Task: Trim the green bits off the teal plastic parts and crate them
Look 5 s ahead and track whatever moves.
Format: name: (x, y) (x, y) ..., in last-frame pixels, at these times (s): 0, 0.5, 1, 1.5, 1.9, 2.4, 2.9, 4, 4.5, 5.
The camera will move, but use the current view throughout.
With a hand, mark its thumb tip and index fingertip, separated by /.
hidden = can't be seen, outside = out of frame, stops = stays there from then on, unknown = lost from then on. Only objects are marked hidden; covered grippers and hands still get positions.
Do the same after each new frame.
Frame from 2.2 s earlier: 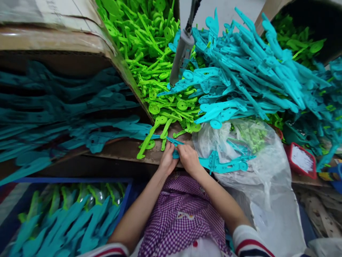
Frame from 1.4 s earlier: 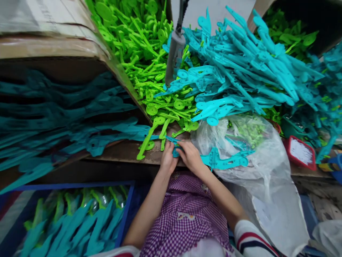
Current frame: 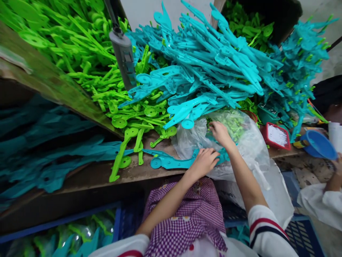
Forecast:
long teal plastic part: (190, 163) (189, 162) (189, 163) (189, 163) (189, 162) (189, 163) (189, 168) hidden (321, 50) hidden
small green plastic bit: (210, 126) (215, 153) (222, 151) (229, 150) (227, 151) (227, 151) (241, 165) hidden (334, 42) hidden
left hand: (218, 159)/(220, 156) (216, 156)/(218, 151) (217, 159)/(218, 151) (219, 165)/(221, 156) (219, 165)/(221, 156) (218, 165)/(220, 156) (221, 179)/(228, 169) (185, 169)/(193, 164) (188, 166)/(195, 161) (188, 167)/(194, 161)
right hand: (210, 127)/(208, 125) (218, 153)/(217, 151) (223, 152)/(223, 150) (230, 150)/(229, 149) (227, 152)/(226, 150) (228, 153)/(228, 149) (249, 161)/(245, 153) unknown

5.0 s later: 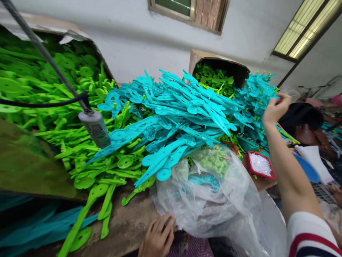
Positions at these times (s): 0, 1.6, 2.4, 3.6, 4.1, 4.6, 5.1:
long teal plastic part: hidden (246, 117) (191, 205) (187, 211) (188, 208) (188, 207) (181, 211)
small green plastic bit: hidden hidden hidden hidden (194, 164) (198, 196) (194, 180)
left hand: (169, 227)/(177, 216) (223, 211)/(215, 181) (160, 214)/(168, 207) (175, 191)/(176, 184) (159, 239)/(177, 224) (161, 231)/(177, 218) (161, 232)/(169, 222)
right hand: (271, 96)/(269, 92) (210, 208)/(217, 187) (195, 176)/(193, 172) (189, 167)/(190, 164) (193, 164)/(194, 164) (200, 190)/(202, 191) (197, 176)/(200, 177)

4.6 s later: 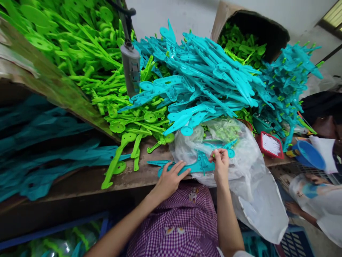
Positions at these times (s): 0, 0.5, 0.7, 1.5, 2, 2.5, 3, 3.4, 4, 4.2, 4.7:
long teal plastic part: (200, 165) (194, 166) (194, 167) (182, 174) (181, 173) (180, 174) (182, 174) (182, 174) (182, 174) (181, 174) (180, 176)
small green plastic bit: (213, 155) (215, 139) (214, 150) (223, 152) (220, 151) (220, 153) hidden hidden hidden hidden hidden
left hand: (179, 176)/(191, 170) (178, 177)/(184, 172) (178, 177)/(184, 172) (207, 176)/(212, 168) stops
right hand: (216, 150)/(217, 152) (220, 134)/(219, 138) (217, 149)/(215, 148) (223, 152)/(222, 152) (218, 154)/(217, 153) (218, 156)/(220, 151) (225, 155)/(234, 149) (229, 154)/(235, 149) (228, 154)/(234, 148) (234, 156)/(243, 151) (210, 167)/(208, 158)

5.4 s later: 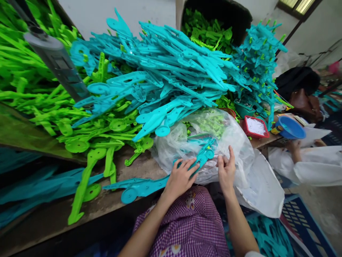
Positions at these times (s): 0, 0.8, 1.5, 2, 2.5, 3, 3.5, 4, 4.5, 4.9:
long teal plastic part: (169, 180) (168, 180) (169, 179) (169, 179) (169, 180) (169, 180) (169, 180) (172, 181) (196, 167) (193, 165)
small green plastic bit: hidden hidden hidden hidden hidden (211, 148) (209, 149) (211, 152) (218, 149) (223, 148)
left hand: (197, 173)/(201, 165) (197, 173)/(201, 165) (197, 173)/(201, 165) (197, 173)/(201, 165) (197, 173)/(201, 166) (197, 173)/(201, 165) (197, 173)/(201, 165) (195, 180)/(201, 172) unknown
right hand: (220, 157)/(229, 147) (211, 161)/(214, 152) (236, 145)/(237, 138) (226, 140)/(245, 130) unknown

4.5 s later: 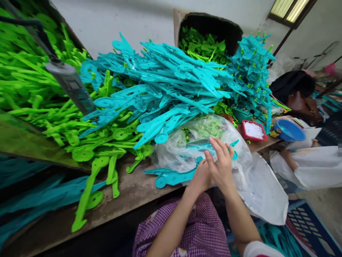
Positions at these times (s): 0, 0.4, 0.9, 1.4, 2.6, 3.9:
small green plastic bit: (215, 155) (221, 153) (227, 151) (228, 150) (228, 151) (220, 155)
right hand: (210, 154)/(212, 142) (210, 159)/(208, 152) (207, 159)/(206, 154) (206, 160)/(206, 154) (187, 138)/(188, 137) (155, 183)/(152, 184)

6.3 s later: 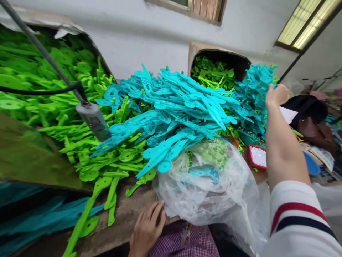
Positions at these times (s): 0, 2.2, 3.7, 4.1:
long teal plastic part: hidden hidden (208, 119) (171, 234)
left hand: (161, 213)/(165, 200) (162, 213)/(165, 203) (175, 199)/(181, 159) (141, 241)/(156, 222)
right hand: (278, 80)/(274, 91) (263, 165)/(260, 159) (232, 192)/(230, 187) (231, 210)/(227, 210)

